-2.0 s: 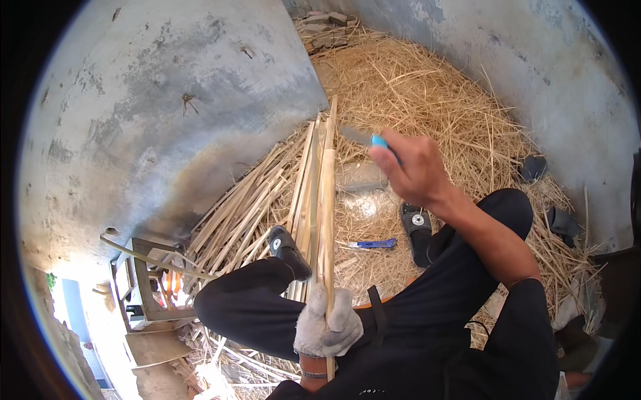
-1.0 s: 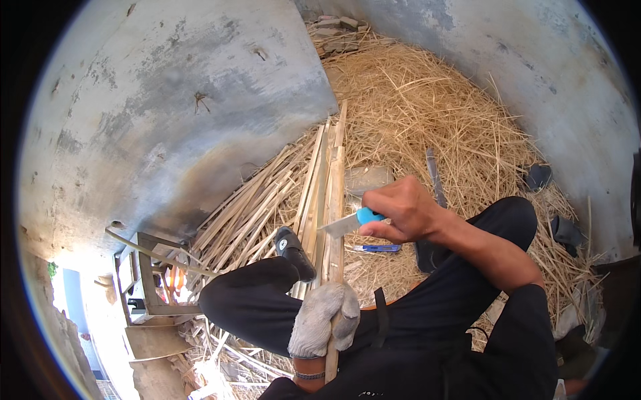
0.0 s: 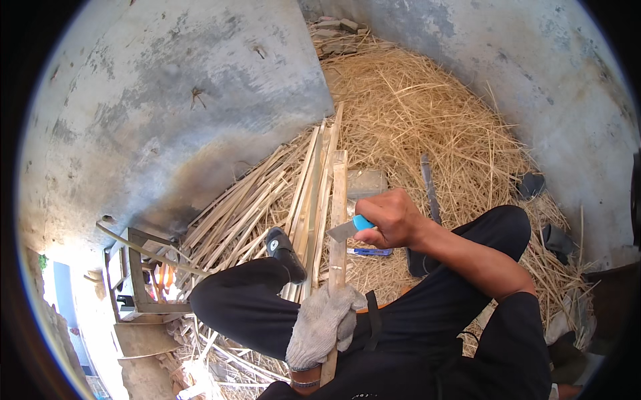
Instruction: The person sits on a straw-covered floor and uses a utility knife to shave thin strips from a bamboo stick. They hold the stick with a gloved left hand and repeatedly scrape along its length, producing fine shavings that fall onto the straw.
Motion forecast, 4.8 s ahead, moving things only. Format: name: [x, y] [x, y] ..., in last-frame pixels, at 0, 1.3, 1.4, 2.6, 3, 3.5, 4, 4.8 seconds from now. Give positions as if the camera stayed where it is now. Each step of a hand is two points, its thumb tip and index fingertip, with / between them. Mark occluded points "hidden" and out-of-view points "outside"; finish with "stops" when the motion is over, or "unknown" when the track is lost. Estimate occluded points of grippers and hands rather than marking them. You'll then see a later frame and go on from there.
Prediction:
bamboo stick: [338, 265] [342, 264] [342, 264] [352, 278] [331, 267] [347, 280] [328, 269] [337, 271]
knife with light blue handle: [359, 224] [364, 198] [363, 197] [402, 120] [353, 228] [424, 100] [352, 217] [359, 213]
left hand: [346, 288]/[356, 302] [337, 283]/[350, 308] [336, 283]/[349, 308] [326, 314]/[340, 341] [321, 291]/[337, 320] [327, 308]/[341, 336] [308, 288]/[325, 326] [324, 294]/[340, 325]
right hand: [348, 240]/[372, 221] [351, 219]/[379, 210] [351, 214]/[380, 206] [385, 136]/[403, 149] [352, 241]/[378, 228] [413, 107]/[428, 132] [347, 231]/[375, 221] [354, 226]/[380, 216]

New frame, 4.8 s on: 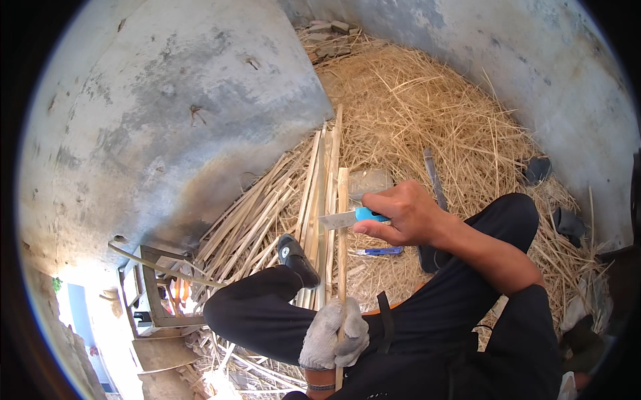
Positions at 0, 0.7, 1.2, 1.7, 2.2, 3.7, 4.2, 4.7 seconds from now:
bamboo stick: [343, 274] [347, 276] [360, 281] [362, 270] [354, 273] [340, 270] [370, 276] [352, 271]
knife with light blue handle: [360, 215] [364, 217] [417, 112] [383, 229] [397, 197] [399, 160] [397, 139] [373, 235]
left hand: [332, 298]/[348, 327] [350, 298]/[367, 305] [364, 306]/[379, 313] [364, 294]/[375, 307] [359, 293]/[370, 306] [336, 287]/[352, 308] [361, 308]/[368, 335] [335, 287]/[353, 320]
right hand: [355, 229]/[381, 217] [359, 231]/[379, 215] [408, 126]/[421, 143] [374, 245]/[395, 231] [387, 209]/[406, 202] [383, 179]/[401, 179] [382, 166]/[404, 170] [367, 252]/[390, 235]

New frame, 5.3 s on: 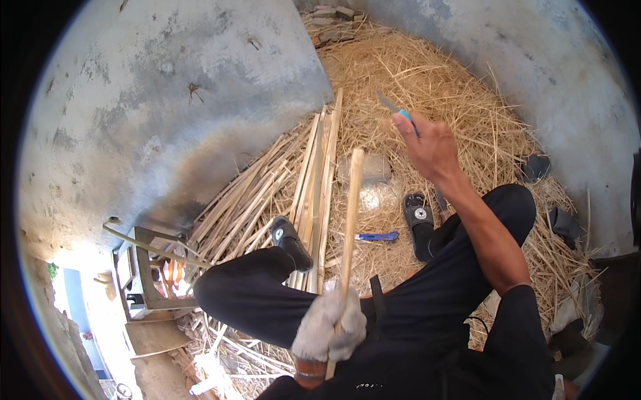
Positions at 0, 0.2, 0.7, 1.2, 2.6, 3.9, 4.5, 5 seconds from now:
bamboo stick: [348, 260] [333, 258] [331, 260] [334, 263] [342, 256] [339, 271] [337, 269] [339, 261]
knife with light blue handle: [403, 114] [390, 178] [353, 206] [375, 202] [361, 216] [423, 126] [355, 188] [368, 156]
left hand: [332, 286]/[347, 317] [320, 279]/[334, 315] [319, 265]/[328, 302] [319, 277]/[334, 314] [342, 285]/[351, 307] [331, 297]/[344, 324] [329, 287]/[344, 312] [323, 274]/[338, 294]
right hand: [386, 131]/[406, 144] [381, 192]/[399, 187] [344, 220]/[373, 207] [370, 204]/[388, 199] [354, 218]/[384, 208] [414, 125]/[425, 147] [348, 197]/[377, 192] [375, 154]/[391, 156]

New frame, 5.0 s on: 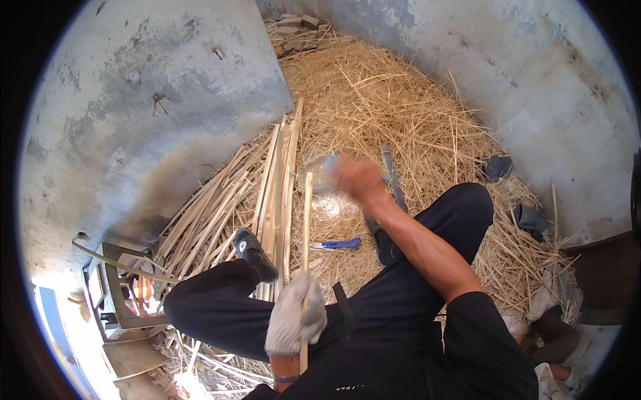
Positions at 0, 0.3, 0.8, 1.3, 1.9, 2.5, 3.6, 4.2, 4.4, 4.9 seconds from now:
bamboo stick: [306, 268] [306, 278] [308, 275] [281, 290] [306, 277] [295, 263] [291, 230] [284, 239] [287, 246] [291, 238]
knife with light blue handle: [332, 163] [350, 147] [327, 193] [415, 142] [323, 198] [330, 176] [309, 167] [361, 85] [303, 179] [313, 146]
left hand: [290, 282]/[307, 300] [297, 294]/[310, 315] [298, 296]/[313, 322] [281, 308]/[295, 332] [305, 303]/[313, 324] [305, 278]/[315, 280] [296, 246]/[307, 227] [286, 251]/[309, 251] [284, 251]/[308, 259] [289, 243]/[306, 257]
right hand: [338, 161]/[354, 163] [346, 150]/[362, 161] [315, 207]/[342, 197] [387, 137]/[395, 148] [314, 208]/[338, 203] [329, 181]/[334, 189] [304, 184]/[324, 171] [347, 100]/[360, 109] [299, 190]/[321, 179] [306, 155]/[334, 150]

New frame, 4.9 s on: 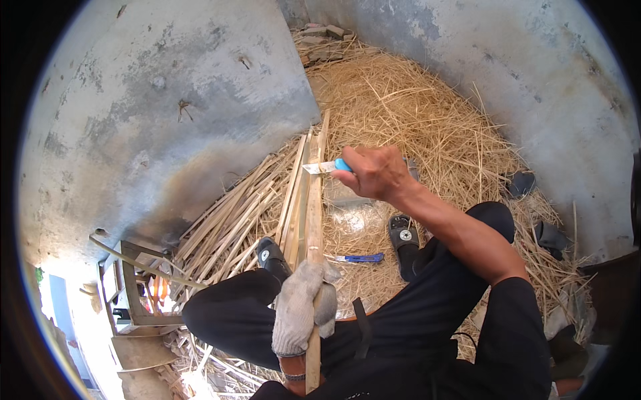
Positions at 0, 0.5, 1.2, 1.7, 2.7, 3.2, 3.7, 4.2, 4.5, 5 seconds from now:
bamboo stick: [314, 256] [305, 271] [355, 279] [318, 266] [322, 280] [323, 275] [318, 276] [315, 275] [320, 275] [314, 277]
knife with light blue handle: [339, 165] [354, 138] [410, 96] [337, 187] [355, 146] [342, 209] [372, 159] [335, 173] [390, 105] [339, 174]
left hand: [313, 262]/[329, 275] [296, 281]/[317, 291] [350, 310]/[357, 318] [314, 289]/[332, 303] [330, 301]/[338, 318] [327, 299]/[339, 314] [326, 296]/[339, 310] [328, 289]/[336, 305] [338, 303]/[345, 312] [324, 301]/[339, 317]
right hand: [331, 174]/[359, 170] [347, 148]/[364, 153] [393, 98]/[402, 115] [331, 201]/[356, 193] [346, 151]/[368, 158] [336, 222]/[355, 207] [364, 169]/[380, 173] [329, 177]/[356, 176] [381, 113]/[391, 129] [339, 167]/[360, 168]

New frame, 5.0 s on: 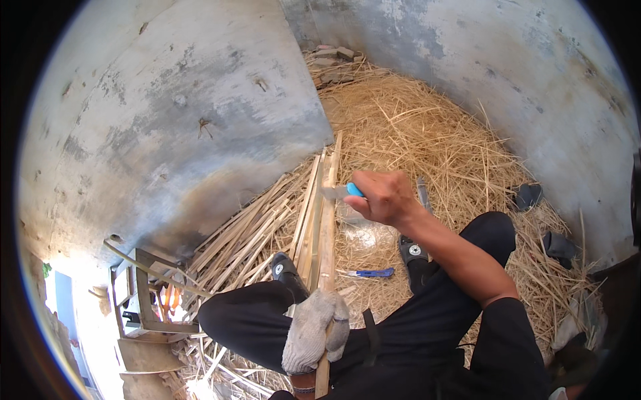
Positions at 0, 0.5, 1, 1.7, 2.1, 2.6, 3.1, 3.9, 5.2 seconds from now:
knife with light blue handle: [351, 190] [358, 202] [407, 116] [347, 241] [351, 194] [355, 232] [341, 241] [347, 254] [351, 244]
left hand: [335, 301]/[348, 318] [329, 300]/[343, 325] [325, 305]/[343, 326] [339, 310]/[331, 326] [345, 314]/[336, 328] [337, 306]/[348, 309] [341, 304]/[346, 308] [327, 314]/[342, 323] [349, 309]/[354, 317]
right hand: [350, 183]/[369, 185] [355, 208]/[375, 204] [403, 121]/[410, 137] [340, 259]/[361, 240] [344, 204]/[366, 204] [347, 244]/[366, 233] [335, 233]/[356, 226] [337, 268]/[359, 249] [347, 253]/[367, 238]

